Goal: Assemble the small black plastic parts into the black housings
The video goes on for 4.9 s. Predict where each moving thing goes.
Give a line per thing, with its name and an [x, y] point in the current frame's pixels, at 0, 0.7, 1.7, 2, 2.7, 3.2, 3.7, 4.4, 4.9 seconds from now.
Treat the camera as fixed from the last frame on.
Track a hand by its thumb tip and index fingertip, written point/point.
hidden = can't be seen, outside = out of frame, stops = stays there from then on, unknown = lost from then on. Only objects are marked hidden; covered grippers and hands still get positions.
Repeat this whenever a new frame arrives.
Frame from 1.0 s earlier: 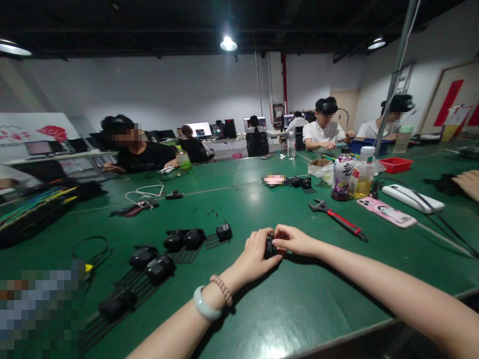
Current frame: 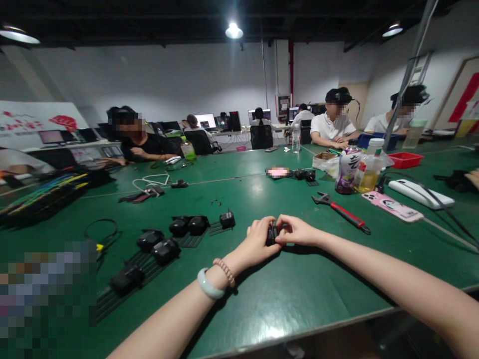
left hand: [279, 246]/[278, 224] [282, 247]/[277, 222] [284, 252]/[277, 222] [284, 252]/[278, 222] [285, 252]/[278, 220] [284, 255]/[278, 223] [283, 256]/[280, 224] stops
right hand: [278, 242]/[279, 232] [276, 230]/[277, 233] [279, 229]/[280, 235] [284, 247]/[276, 234] [285, 244]/[279, 232] [282, 246]/[275, 232] [282, 247]/[276, 233] [278, 235]/[279, 241] [284, 248]/[277, 243]

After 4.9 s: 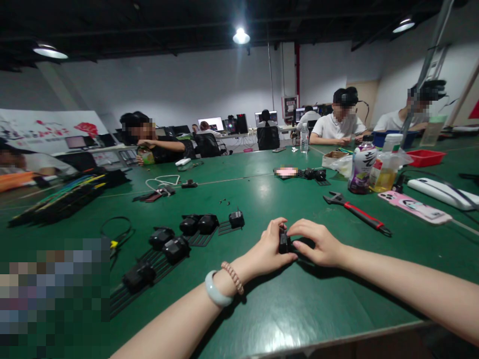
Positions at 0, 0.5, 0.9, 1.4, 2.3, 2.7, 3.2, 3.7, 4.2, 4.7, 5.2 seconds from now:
black plastic housing with slotted bracket: [284, 242] [287, 239] [289, 239] [290, 237] stops
left hand: [295, 259]/[289, 223] [296, 252]/[288, 220] [299, 254]/[292, 221] [299, 253]/[292, 221] [299, 250]/[293, 222] [299, 251]/[296, 221] [298, 249]/[298, 225] stops
right hand: [297, 247]/[290, 241] [295, 240]/[287, 232] [292, 227]/[296, 236] [301, 240]/[294, 238] [307, 241]/[289, 233] [308, 237]/[295, 232] [305, 243]/[293, 239] [304, 241]/[291, 233] [308, 236]/[295, 231] [306, 245]/[295, 244] [305, 240]/[291, 233]

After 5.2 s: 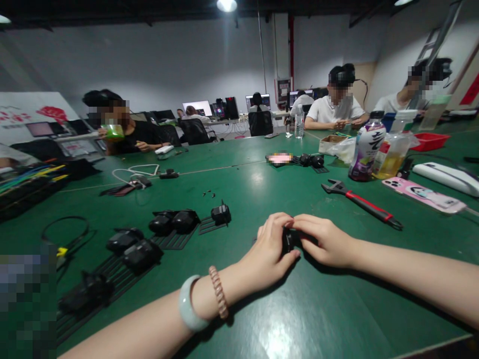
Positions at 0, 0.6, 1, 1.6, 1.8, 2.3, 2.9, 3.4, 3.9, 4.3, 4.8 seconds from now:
black plastic housing with slotted bracket: [288, 239] [283, 231] [279, 228] [279, 227] [280, 226] [280, 226] [279, 227] [284, 233] [287, 238] [289, 239] [284, 233]
left hand: [295, 254]/[296, 224] [292, 245]/[291, 217] [290, 242]/[287, 213] [289, 241]/[285, 211] [289, 240]/[286, 211] [289, 240]/[286, 211] [289, 241]/[287, 211] [292, 246]/[289, 214] [295, 251]/[299, 228] [298, 252]/[309, 246] [294, 246]/[291, 219]
right hand: [303, 242]/[285, 234] [303, 237]/[284, 225] [301, 239]/[280, 226] [299, 236]/[280, 217] [296, 236]/[281, 221] [300, 238]/[283, 231] [299, 238]/[280, 228] [292, 239]/[282, 226] [294, 239]/[290, 233] [297, 235]/[294, 235] [297, 247]/[289, 221]

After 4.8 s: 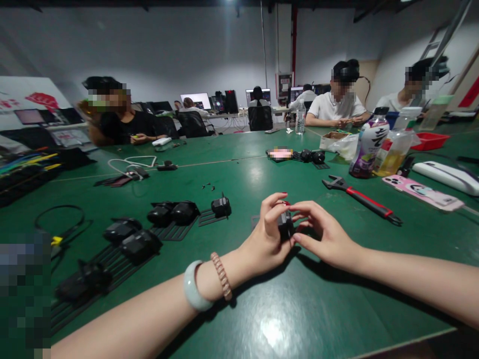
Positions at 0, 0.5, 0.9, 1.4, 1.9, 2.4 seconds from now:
left hand: [295, 238]/[294, 211] [296, 243]/[301, 221] [299, 244]/[311, 235] [294, 242]/[300, 219] [297, 244]/[302, 224] [297, 244]/[303, 227]
right hand: [298, 239]/[291, 214] [296, 232]/[291, 219] [298, 227]/[297, 227] [296, 239]/[292, 219] [296, 233]/[294, 224] [296, 230]/[295, 226]

